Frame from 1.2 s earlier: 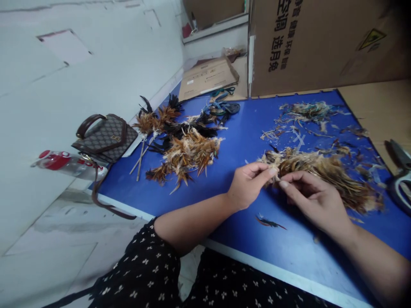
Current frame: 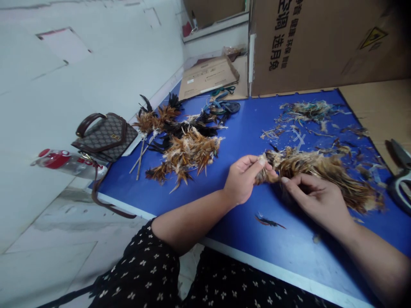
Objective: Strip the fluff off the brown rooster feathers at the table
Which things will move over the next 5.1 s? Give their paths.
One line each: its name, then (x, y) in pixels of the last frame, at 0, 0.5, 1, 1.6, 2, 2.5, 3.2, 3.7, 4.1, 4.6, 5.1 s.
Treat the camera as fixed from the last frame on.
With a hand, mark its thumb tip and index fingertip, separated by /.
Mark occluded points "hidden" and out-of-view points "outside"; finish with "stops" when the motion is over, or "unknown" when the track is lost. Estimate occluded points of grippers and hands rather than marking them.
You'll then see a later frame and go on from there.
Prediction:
small bunch of brown feathers: (265, 172) (275, 186) (276, 194) (272, 187) (270, 185) (263, 178) (244, 163) (244, 164) (248, 166) (231, 153) (226, 151)
long pile of brown feathers: (326, 174) (326, 174) (326, 174) (326, 174) (320, 169) (318, 169) (319, 165) stops
left hand: (270, 159)/(265, 165) (288, 177)/(280, 182) (290, 187)/(282, 194) (285, 176)/(276, 185) (277, 167)/(271, 174) (261, 155)/(260, 162) (242, 143)/(244, 148) (243, 144)/(246, 149) (246, 147)/(250, 151) (224, 132)/(228, 137) (220, 132)/(225, 135)
right hand: (280, 181)/(287, 193) (284, 184)/(277, 171) (289, 185)/(284, 188) (286, 189)/(275, 170) (301, 180)/(293, 170) (310, 170)/(306, 165) (250, 207)/(237, 183) (291, 188)/(275, 162) (308, 249)/(281, 219) (270, 209)/(249, 188) (237, 154)/(235, 145)

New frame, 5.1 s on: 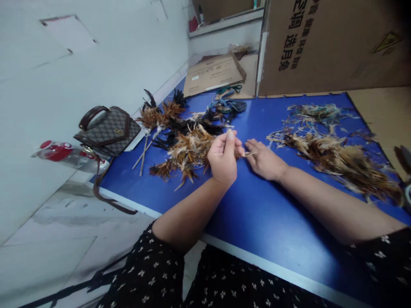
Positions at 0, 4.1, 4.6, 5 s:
small bunch of brown feathers: (238, 151) (272, 185) stops
left hand: (233, 131)/(236, 134) (283, 162)/(276, 175) stops

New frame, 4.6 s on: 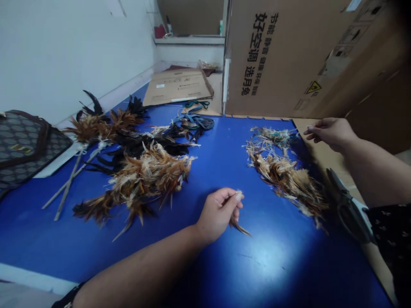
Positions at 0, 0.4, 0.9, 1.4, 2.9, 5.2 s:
small bunch of brown feathers: (236, 219) (236, 220) (226, 204) (229, 212) (233, 209) (209, 178)
large gray-handled scissors: (347, 204) (347, 204) (347, 204) (347, 204) (347, 204) (277, 251)
thin white tie strip: (307, 133) (305, 129) (301, 122) hidden (245, 188) (222, 168)
left hand: (246, 193)/(240, 204) (247, 194)/(240, 203) (227, 180)/(230, 186) (239, 194)/(240, 196) (240, 188)/(239, 193) (216, 169)/(216, 176)

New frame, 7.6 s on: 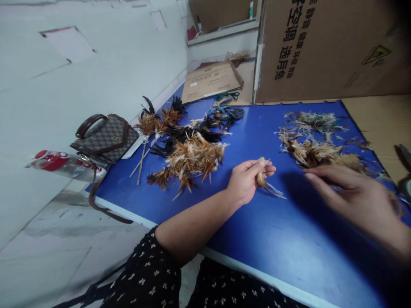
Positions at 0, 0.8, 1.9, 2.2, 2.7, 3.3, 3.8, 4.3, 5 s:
small bunch of brown feathers: (262, 178) (264, 176) (267, 187) (269, 193) (271, 199) (270, 198) (277, 196) (266, 185) (271, 196)
thin white tie strip: (275, 192) (279, 184) (292, 170) (287, 175) (292, 173) (288, 180) (289, 174) (282, 174) (280, 185)
left hand: (269, 157)/(267, 164) (267, 161)/(264, 160) (279, 171)/(270, 176) (285, 177)/(276, 181) (288, 182)/(279, 188) (287, 181)/(279, 187) (285, 181)/(286, 186) (273, 169)/(270, 172) (275, 183)/(278, 184)
right hand: (308, 179)/(308, 175) (284, 180)/(284, 179) (289, 177)/(286, 178) (288, 179)/(283, 172) (285, 186)/(274, 178) (290, 182)/(281, 175) (284, 183)/(282, 160) (287, 181)/(286, 183) (285, 189)/(283, 192)

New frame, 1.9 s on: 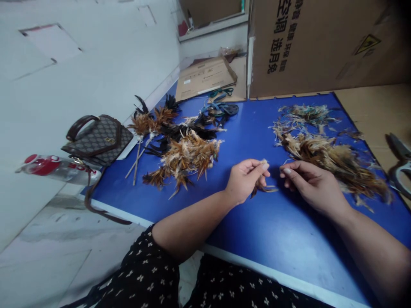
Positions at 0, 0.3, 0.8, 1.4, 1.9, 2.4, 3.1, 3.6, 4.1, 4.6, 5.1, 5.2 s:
small bunch of brown feathers: (261, 181) (263, 186) (266, 192) (264, 192) (271, 190) (260, 179) (266, 189) (267, 203) (264, 196) (265, 190) (265, 196) (266, 192)
thin white tie strip: (285, 163) (280, 168) (285, 166) (281, 173) (283, 167) (276, 168) (274, 178) (280, 185) (276, 182) (272, 179) stops
left hand: (272, 164)/(264, 170) (278, 170)/(270, 174) (281, 175)/(273, 182) (280, 174)/(273, 180) (278, 174)/(279, 179) (266, 163)/(264, 166) (270, 177)/(273, 178) (278, 193)/(279, 197) (268, 181)/(270, 184) (272, 175)/(269, 179) (272, 182)/(270, 184) (273, 179)/(269, 181)
right hand: (282, 170)/(280, 172) (282, 172)/(276, 166) (278, 179)/(268, 172) (283, 175)/(274, 168) (277, 176)/(276, 154) (281, 174)/(281, 176) (279, 182)/(277, 185) (284, 182)/(281, 186) (277, 192)/(270, 194) (278, 186)/(274, 192) stops

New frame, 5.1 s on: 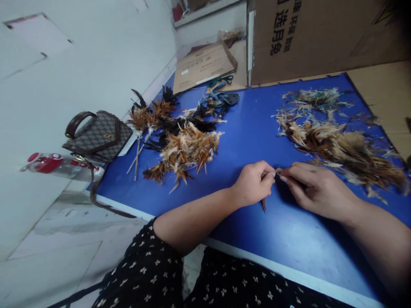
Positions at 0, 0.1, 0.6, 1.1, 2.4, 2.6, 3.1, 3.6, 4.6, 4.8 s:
small bunch of brown feathers: (267, 188) (268, 185) (270, 182) (268, 181) (272, 183) (273, 183) (275, 183) (270, 183) (284, 188) (289, 189)
left hand: (275, 174)/(273, 176) (276, 171)/(272, 173) (280, 162)/(270, 165) (272, 171)/(270, 173) (283, 168)/(275, 165) (284, 169)/(280, 161) (281, 165)/(280, 164) (283, 164)/(278, 163) (280, 165)/(272, 166) (282, 169)/(276, 168)
right hand: (284, 180)/(279, 182) (283, 180)/(278, 184) (283, 177)/(278, 179) (278, 182)/(273, 185) (282, 176)/(281, 179) (284, 175)/(283, 180) (279, 177)/(278, 174) (279, 170)/(280, 174) (282, 172)/(282, 174) (283, 178)/(280, 178)

